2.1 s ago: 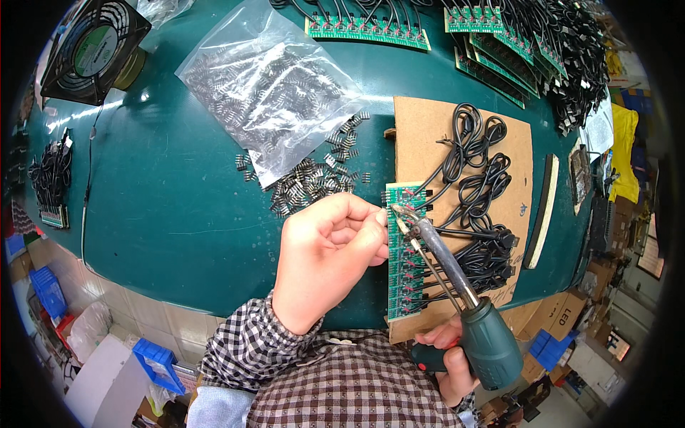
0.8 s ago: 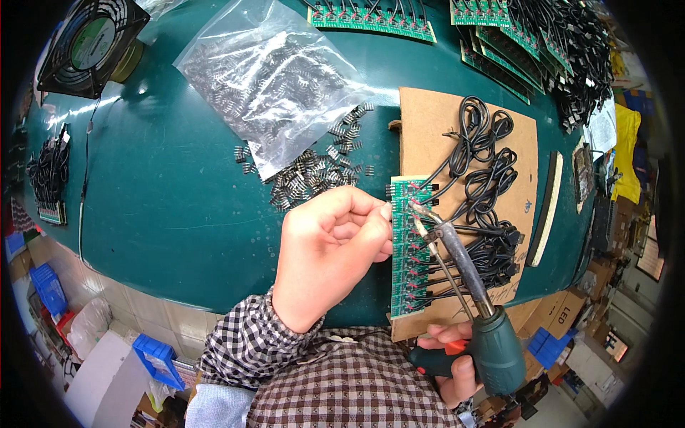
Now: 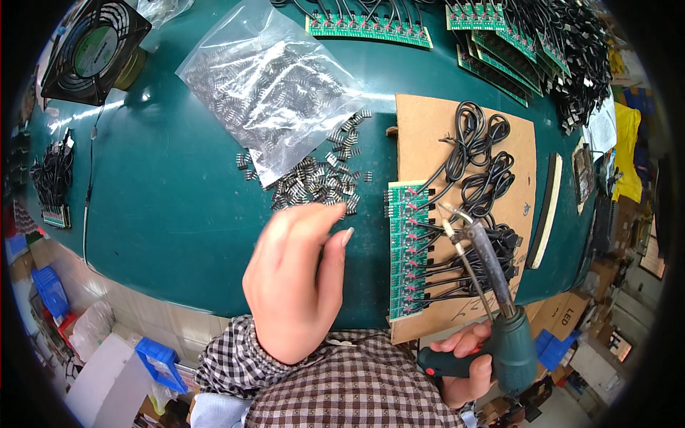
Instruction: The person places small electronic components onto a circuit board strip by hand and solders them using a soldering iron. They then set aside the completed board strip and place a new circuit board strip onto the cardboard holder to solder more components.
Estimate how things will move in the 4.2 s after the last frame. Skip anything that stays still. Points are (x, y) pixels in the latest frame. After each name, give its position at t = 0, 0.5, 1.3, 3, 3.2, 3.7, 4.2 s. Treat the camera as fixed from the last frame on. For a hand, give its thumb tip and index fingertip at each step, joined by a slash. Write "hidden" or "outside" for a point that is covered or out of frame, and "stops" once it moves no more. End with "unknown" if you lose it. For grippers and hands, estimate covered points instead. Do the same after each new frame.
green soldering gun: (510, 326) (520, 323) (522, 300) (478, 333) stops
small black pin connector: hidden hidden (439, 319) (388, 228) stops
left hand: (337, 234)/(333, 214) (335, 237)/(336, 233) (420, 324)/(423, 313) (384, 233)/(381, 235) unknown
right hand: (489, 357)/(482, 323) (501, 353)/(493, 319) (442, 322)/(463, 308) (456, 364)/(441, 351) (453, 366)/(438, 354) (454, 365)/(450, 338) (455, 366)/(449, 341)

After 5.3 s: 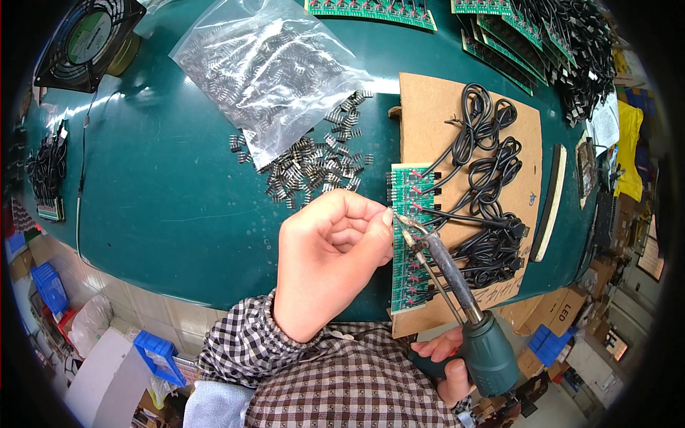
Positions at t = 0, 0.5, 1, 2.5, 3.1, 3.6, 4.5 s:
green soldering gun: (483, 328) (495, 331) (522, 324) (525, 304) (505, 336) (489, 335) (481, 330)
small black pin connector: hidden hidden hidden (421, 309) (393, 227) hidden hidden
left hand: (389, 216)/(387, 216) (387, 216)/(386, 214) (331, 208)/(325, 202) (398, 313)/(399, 305) (382, 229)/(379, 230) unknown
right hand: (459, 362)/(449, 341) (472, 364)/(460, 336) (504, 360)/(491, 322) (430, 334)/(456, 314) (478, 368)/(483, 328) (467, 367)/(456, 336) (457, 361)/(447, 340)

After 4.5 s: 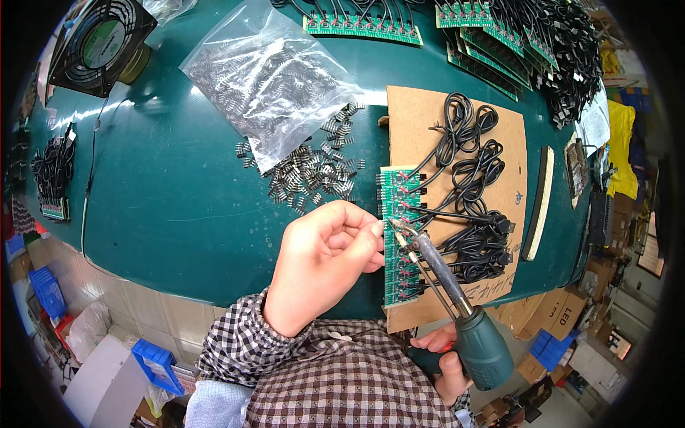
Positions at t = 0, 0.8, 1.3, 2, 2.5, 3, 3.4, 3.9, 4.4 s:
green soldering gun: (473, 324) (469, 328) (475, 328) (469, 327) (477, 330) (505, 319) (510, 322) (505, 296) (499, 302)
right hand: (451, 354)/(441, 336) (444, 355)/(442, 331) (451, 356)/(440, 337) (444, 356)/(445, 331) (454, 360)/(446, 340) (487, 352)/(477, 322) (491, 353)/(482, 321) (431, 327)/(455, 306) (432, 332)/(450, 311)

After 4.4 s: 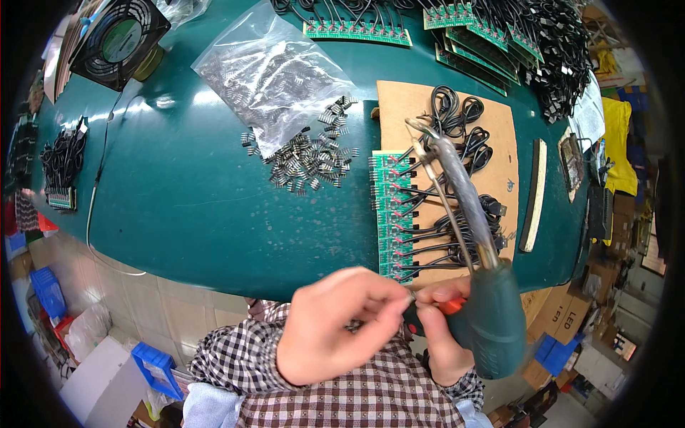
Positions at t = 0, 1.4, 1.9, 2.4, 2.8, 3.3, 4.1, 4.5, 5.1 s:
green soldering gun: (493, 280) (467, 312) (466, 318) (465, 320) (475, 322) (500, 310) (500, 306) (490, 271) (501, 300)
small black pin connector: (413, 296) (375, 217) stops
small black pin connector: hidden hidden hidden hidden hidden hidden hidden (417, 297) (383, 269)
left hand: (392, 298)/(391, 289) (371, 221)/(371, 223) unknown
right hand: (427, 313)/(444, 291) (450, 343)/(434, 331) (445, 349)/(439, 321) (445, 351)/(440, 322) (455, 352)/(446, 325) (483, 347)/(465, 314) (488, 339)/(470, 309) (423, 305)/(442, 280) (441, 322)/(462, 291)

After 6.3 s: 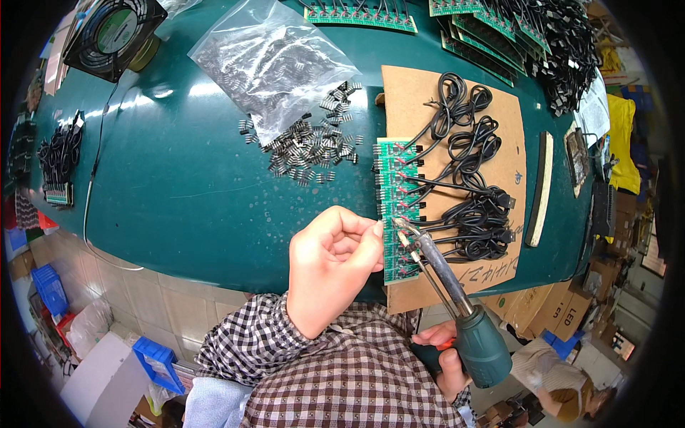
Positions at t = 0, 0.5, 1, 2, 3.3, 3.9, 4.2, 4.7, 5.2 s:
green soldering gun: (473, 323) (472, 322) (468, 320) (475, 328) (473, 329) (470, 326) (477, 327) (486, 326) (518, 305)
right hand: (450, 350)/(438, 331) (451, 351)/(440, 332) (446, 348)/(436, 335) (449, 355)/(436, 348) (447, 355)/(437, 348) (448, 352)/(440, 339) (450, 352)/(444, 338) (464, 353)/(460, 328) (496, 339)/(485, 308)

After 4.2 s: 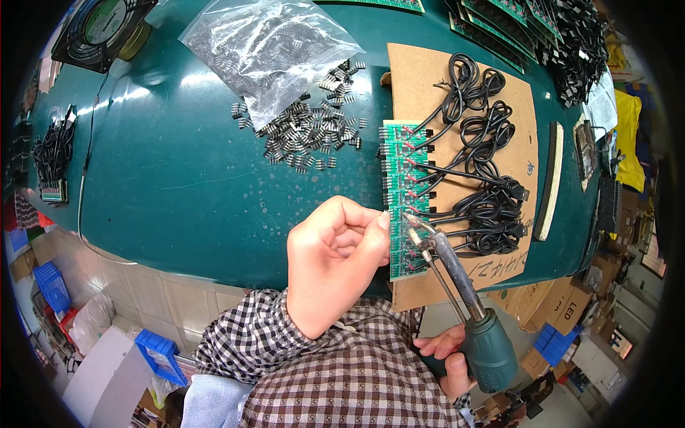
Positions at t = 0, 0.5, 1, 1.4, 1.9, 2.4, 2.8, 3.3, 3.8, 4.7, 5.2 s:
green soldering gun: (485, 325) (495, 325) (528, 302) (527, 297) (522, 281) (524, 286) (520, 297) (517, 326) (486, 330) (480, 328) (475, 327)
small black pin connector: hidden hidden hidden hidden (434, 288) (453, 310) (437, 321) (386, 228) stops
left hand: (384, 219)/(382, 222) (371, 221)/(375, 219) (301, 170)/(295, 164) (301, 168)/(297, 165) (410, 296)/(410, 276) (430, 321)/(437, 308) (413, 329)/(421, 318) (380, 237)/(375, 235) (386, 232)/(382, 233) stops
right hand: (458, 352)/(450, 336) (472, 353)/(467, 326) (505, 338)/(494, 304) (507, 328)/(495, 298) (440, 316)/(468, 287) (446, 317)/(472, 299) (434, 327)/(475, 301) (481, 354)/(490, 310) (463, 361)/(451, 331) (455, 361)/(443, 341) (453, 361)/(439, 345)

